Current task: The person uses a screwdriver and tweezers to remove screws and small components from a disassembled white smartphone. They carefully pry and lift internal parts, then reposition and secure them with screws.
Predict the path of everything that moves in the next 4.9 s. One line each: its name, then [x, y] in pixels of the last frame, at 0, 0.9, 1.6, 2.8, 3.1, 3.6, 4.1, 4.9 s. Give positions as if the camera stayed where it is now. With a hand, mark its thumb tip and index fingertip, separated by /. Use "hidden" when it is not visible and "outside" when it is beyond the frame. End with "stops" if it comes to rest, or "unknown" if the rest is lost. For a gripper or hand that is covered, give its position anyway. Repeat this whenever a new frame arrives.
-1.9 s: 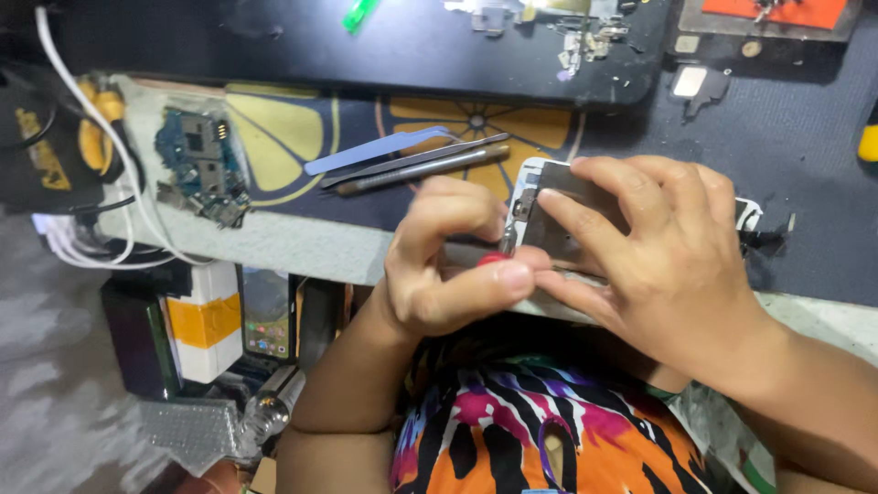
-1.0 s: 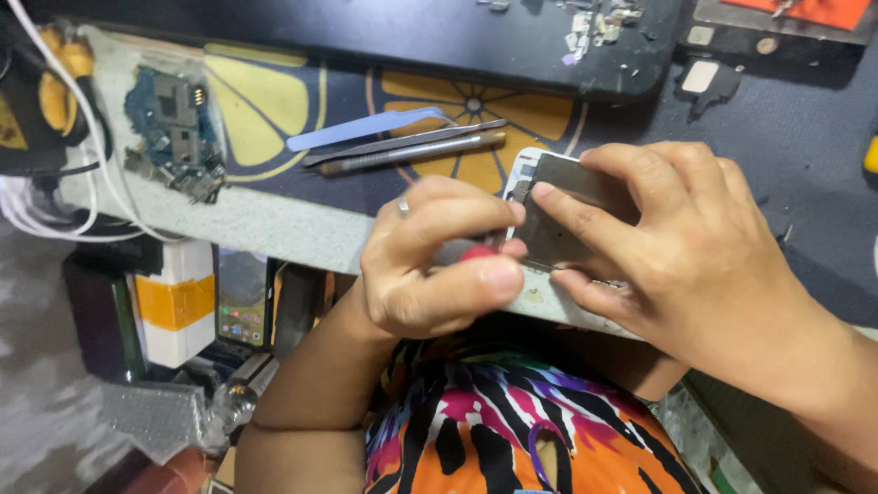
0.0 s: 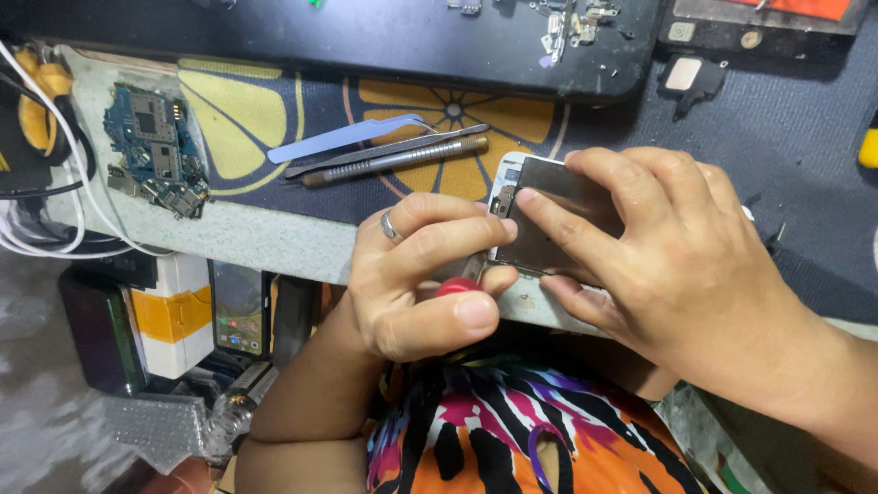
red-capped precision screwdriver: [472, 269] [452, 231] [466, 242] [488, 236] [497, 228] [497, 222] [414, 265] [475, 229]
white smartphone screen assembly: [610, 232] [610, 216] [614, 216] [616, 218] [618, 217] [617, 217] [606, 229] [676, 291]
left hand: [513, 263]/[495, 298] [503, 219]/[443, 232] [493, 273]/[490, 231] [519, 256]/[511, 276] [531, 247]/[518, 274] [528, 269]/[521, 269] [488, 258]/[471, 231] [533, 237]/[517, 223]
right hand: [559, 282]/[531, 196] [558, 272]/[519, 200] [559, 272]/[522, 200] [564, 275]/[521, 195] [559, 280]/[529, 206] [557, 277]/[528, 210] [562, 285]/[521, 214] [675, 246]/[564, 224]

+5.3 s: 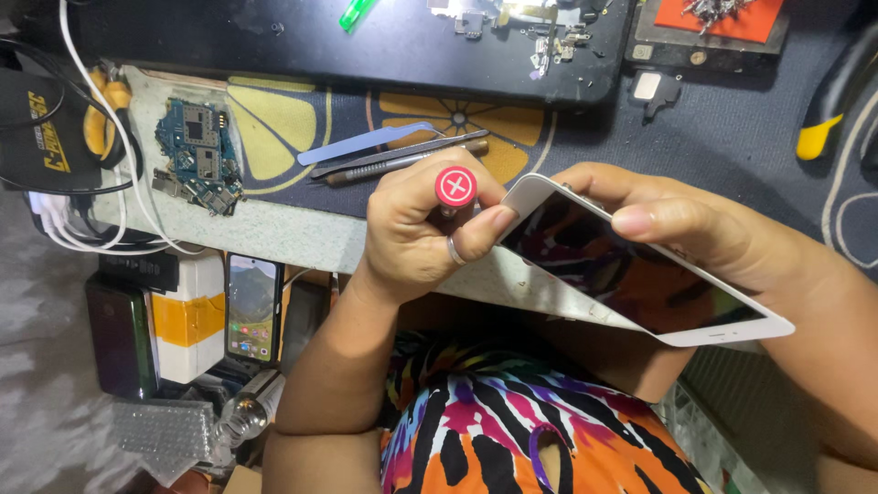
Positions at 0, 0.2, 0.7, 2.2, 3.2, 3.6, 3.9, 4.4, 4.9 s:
red-capped precision screwdriver: [454, 203] [456, 203] [460, 202] [487, 241] [476, 194] [446, 148] [450, 145] [446, 141] [442, 147]
white smartphone screen assembly: [637, 263] [637, 262] [642, 277] [654, 304] [591, 254] [629, 156] [625, 165] [625, 164] [626, 152]
left hand: [510, 216]/[498, 210] [509, 210]/[495, 211] [505, 239]/[498, 234] [504, 275]/[500, 260] [503, 230]/[531, 160] [493, 185]/[492, 118] [498, 188]/[498, 125] [495, 189]/[492, 130] [498, 200]/[492, 141]
right hand: [619, 220]/[528, 218] [624, 221]/[532, 216] [631, 241]/[533, 224] [629, 286]/[532, 259] [561, 305]/[564, 223] [745, 170]/[838, 22] [722, 179]/[752, 29] [756, 143]/[751, 34] [771, 97]/outside

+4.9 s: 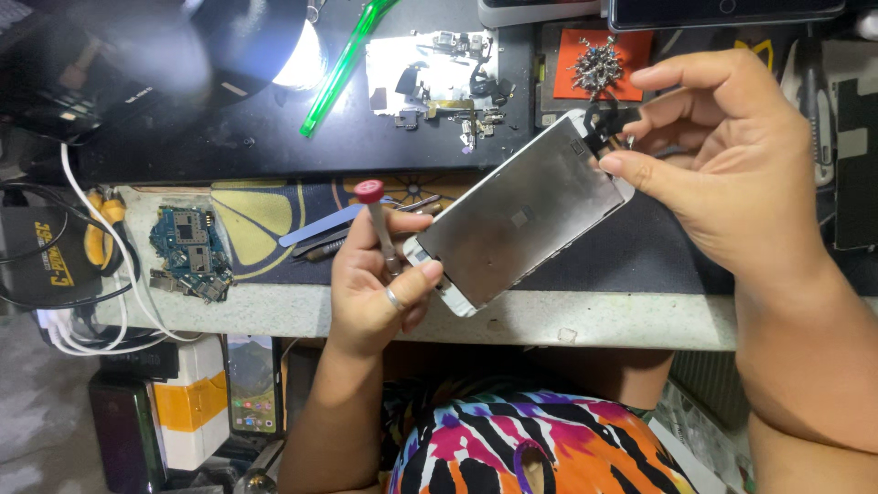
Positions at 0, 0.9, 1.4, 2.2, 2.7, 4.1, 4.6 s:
red-capped precision screwdriver: [381, 231] [444, 271] [448, 278] [341, 281] [349, 289] [488, 323] [493, 338]
white smartphone screen assembly: [520, 215] [517, 252] [519, 248] [560, 282] [533, 275] [552, 257] [551, 256]
left hand: [434, 266]/[422, 220] [462, 305]/[455, 251] [465, 308]/[460, 256] [388, 292]/[374, 281] [404, 302]/[385, 291] [482, 293]/[471, 274] [469, 311]/[475, 288]
right hand: [610, 163]/[646, 84] [558, 214]/[568, 179] [553, 256]/[585, 171] [523, 265]/[511, 214] [506, 270]/[485, 225] [494, 263]/[493, 241] [498, 265]/[484, 245]

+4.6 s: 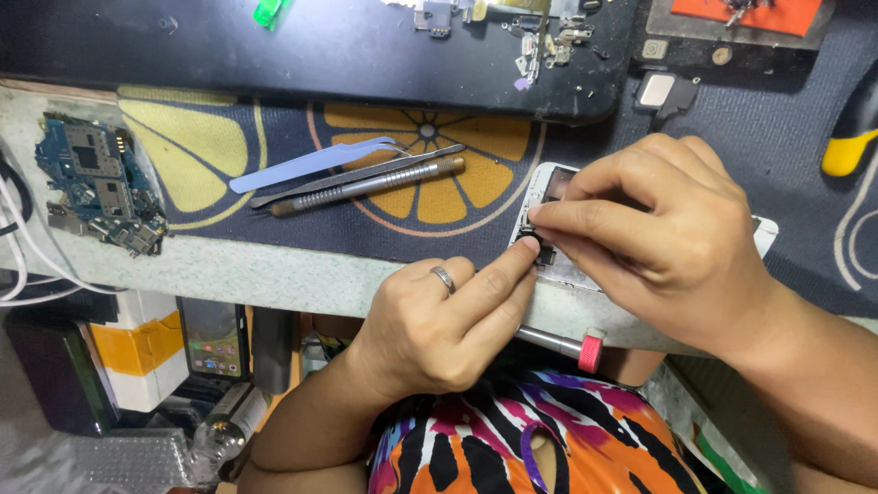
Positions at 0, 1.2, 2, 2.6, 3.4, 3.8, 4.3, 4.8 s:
red-capped precision screwdriver: [540, 338] [546, 339] [558, 343] [534, 357] [479, 187] [539, 39] [553, 35] [393, 115]
white smartphone screen assembly: [642, 242] [646, 243] [655, 241] [656, 246] [686, 248] [691, 246] [687, 246] [669, 249]
left hand: [510, 296]/[521, 266] [524, 278]/[522, 255] [530, 282]/[526, 265] [543, 290]/[509, 278] [622, 187]/[580, 111] [615, 53]/outside [620, 48]/outside [455, 133]/[370, 25]
right hand: [556, 238]/[546, 211] [590, 249]/[546, 210] [587, 255]/[558, 211] [585, 265]/[557, 214] [579, 278]/[574, 217] [582, 298]/[581, 239] [579, 297]/[573, 234] [575, 278]/[561, 224]

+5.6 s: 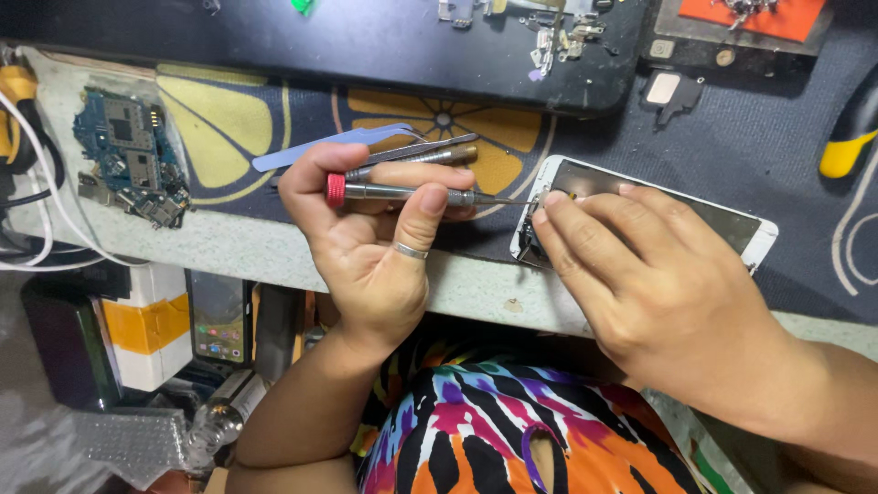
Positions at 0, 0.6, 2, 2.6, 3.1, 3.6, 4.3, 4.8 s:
left hand: [434, 190]/[366, 162] [428, 191]/[364, 174] [430, 193]/[368, 181] [436, 189]/[373, 177] [439, 191]/[376, 180] [441, 194]/[376, 184] [449, 201]/[383, 194] [452, 200]/[385, 193]

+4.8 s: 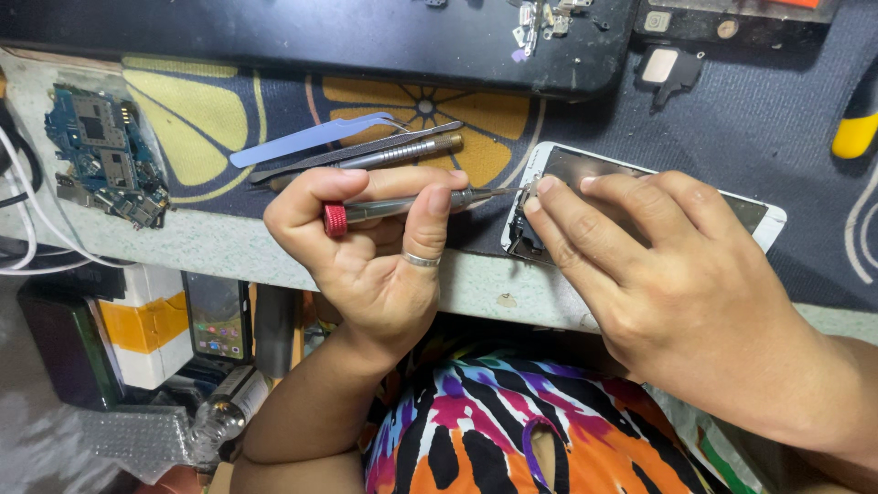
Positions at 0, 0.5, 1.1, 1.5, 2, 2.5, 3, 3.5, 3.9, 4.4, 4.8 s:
red-capped precision screwdriver: [405, 204] [421, 226] [512, 273] [553, 230] [496, 195] [507, 218] [545, 229] [553, 229] [562, 228] [571, 229] hidden
white smartphone screen assembly: [645, 225] [648, 226] [656, 231] [664, 229] stops
left hand: [437, 195]/[364, 189] [479, 198]/[402, 194] [562, 222]/[556, 207] [577, 237]/[630, 225] [541, 193]/[570, 169] [552, 222]/[582, 198] [567, 238]/[611, 227] [577, 245]/[635, 239] [578, 262]/[645, 253] [586, 272]/[653, 248] [575, 242]/[629, 204]
right hand: [596, 275]/[542, 196] [597, 279]/[544, 200] [601, 279]/[571, 216] [604, 276]/[581, 224] [607, 275]/[562, 204] [610, 274]/[572, 209] [605, 275]/[577, 222] [604, 282]/[577, 231] [603, 279]/[583, 230] [602, 282]/[573, 218] [609, 272]/[580, 229]

